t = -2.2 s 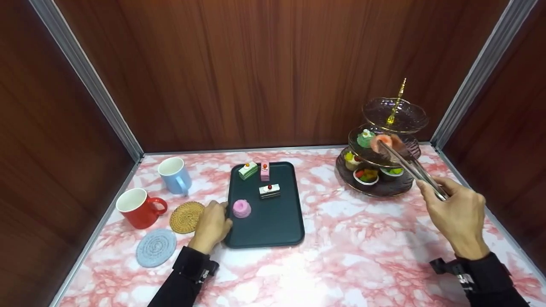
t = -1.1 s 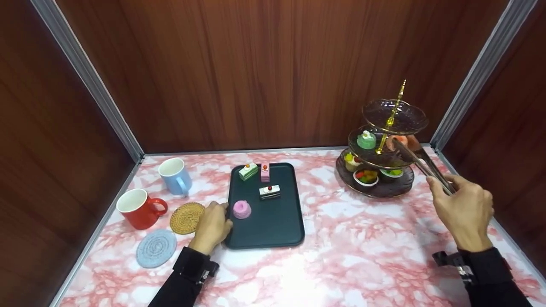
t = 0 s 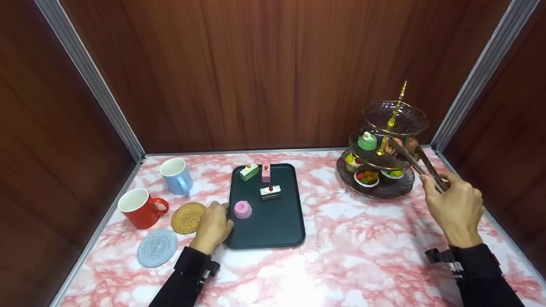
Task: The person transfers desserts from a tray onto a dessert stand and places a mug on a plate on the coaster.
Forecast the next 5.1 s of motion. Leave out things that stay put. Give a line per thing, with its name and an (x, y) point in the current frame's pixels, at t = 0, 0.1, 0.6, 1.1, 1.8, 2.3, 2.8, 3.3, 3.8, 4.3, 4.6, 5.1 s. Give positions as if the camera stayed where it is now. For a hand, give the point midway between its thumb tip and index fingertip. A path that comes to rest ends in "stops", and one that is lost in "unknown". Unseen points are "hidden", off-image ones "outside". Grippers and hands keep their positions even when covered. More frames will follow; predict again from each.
metal serving tongs: (421, 165) (421, 165) (411, 171) (390, 174) (346, 177) (317, 195) (290, 207) (273, 213) (268, 212) (266, 211) (267, 211) (275, 207)
right hand: (434, 173) (432, 174) (423, 180) (406, 181) (366, 193) (336, 204) (306, 211) (290, 214) (282, 215) (282, 214) (284, 213) (289, 210)

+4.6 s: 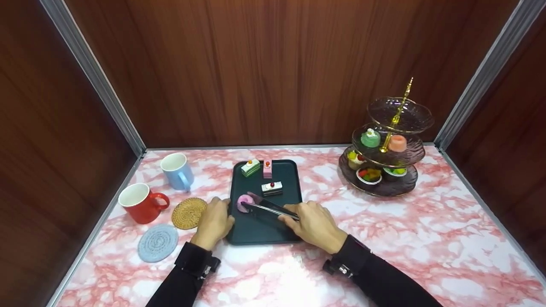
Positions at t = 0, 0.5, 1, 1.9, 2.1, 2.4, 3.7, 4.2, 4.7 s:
metal serving tongs: (269, 207) (276, 204) (286, 198) (321, 185) (337, 181) (354, 174) (407, 162) (408, 163) (402, 160)
round pink cake: (245, 203) (249, 199) (258, 191) (292, 174) (308, 166) (324, 156) (378, 147) (377, 151) (378, 152)
right hand: (285, 210) (291, 207) (301, 203) (337, 192) (351, 187) (368, 179) (418, 168) (419, 172) (412, 165)

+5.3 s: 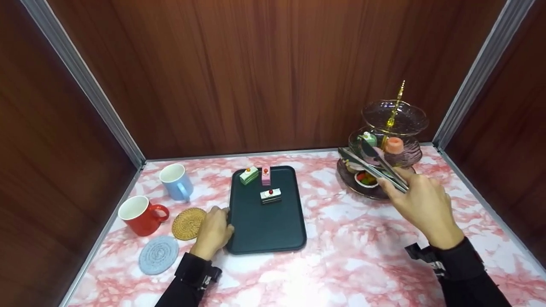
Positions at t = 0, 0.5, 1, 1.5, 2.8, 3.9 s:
metal serving tongs: (376, 167) (344, 182) (319, 195) (302, 198) (297, 200) (322, 179)
chocolate layered cake slice: (270, 196) (270, 196) (270, 196) (270, 196) (269, 196) (292, 163)
right hand: (389, 173) (357, 188) (335, 202) (320, 204) (320, 207) (341, 189)

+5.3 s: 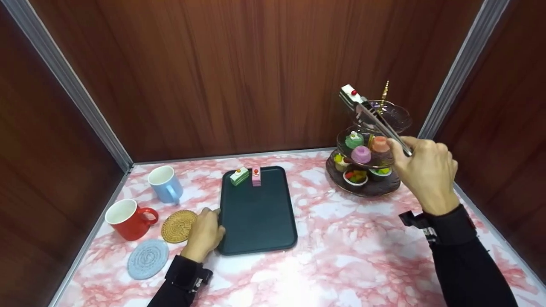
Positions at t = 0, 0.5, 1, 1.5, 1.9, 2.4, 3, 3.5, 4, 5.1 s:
metal serving tongs: (381, 126) (390, 125) (390, 127) (390, 128) (391, 129) (371, 134) (329, 153) (303, 168) (286, 179) (273, 184)
chocolate layered cake slice: (351, 96) (363, 101) (363, 106) (367, 108) stops
right hand: (396, 137) (408, 136) (408, 137) (409, 137) (406, 137) (382, 143) (343, 164) (319, 178) (303, 190) (290, 193)

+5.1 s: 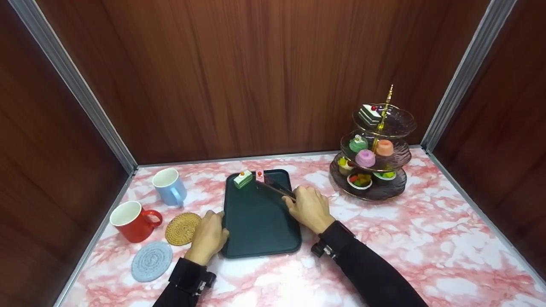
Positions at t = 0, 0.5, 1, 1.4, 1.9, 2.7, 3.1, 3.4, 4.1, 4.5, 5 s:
metal serving tongs: (276, 188) (277, 188) (282, 189) (291, 188) (301, 186) (332, 174) (340, 172) (351, 169) (376, 155) (393, 153) (408, 154)
pink layered cake slice: (260, 177) (260, 178) (263, 178) (270, 177) (279, 173) (307, 155) (313, 149) (325, 142) (351, 122) (369, 117) (386, 118)
right hand: (294, 197) (295, 197) (299, 198) (307, 198) (317, 195) (348, 187) (354, 182) (365, 179) (390, 171) (406, 171) (421, 173)

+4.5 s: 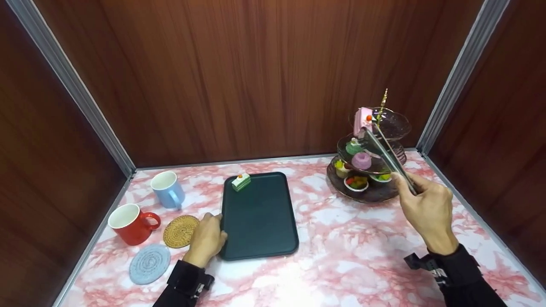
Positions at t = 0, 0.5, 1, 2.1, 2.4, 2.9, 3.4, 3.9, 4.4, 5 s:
metal serving tongs: (388, 155) (403, 156) (417, 152) (411, 133) (411, 133) (418, 134) (415, 135) (403, 140) (375, 147) (341, 162)
pink layered cake slice: (364, 120) (381, 121) (394, 115) (386, 111) (386, 113) stops
right hand: (401, 173) (416, 174) (427, 168) (421, 142) (422, 142) (427, 143) (419, 149) (410, 157) (384, 165) (356, 177)

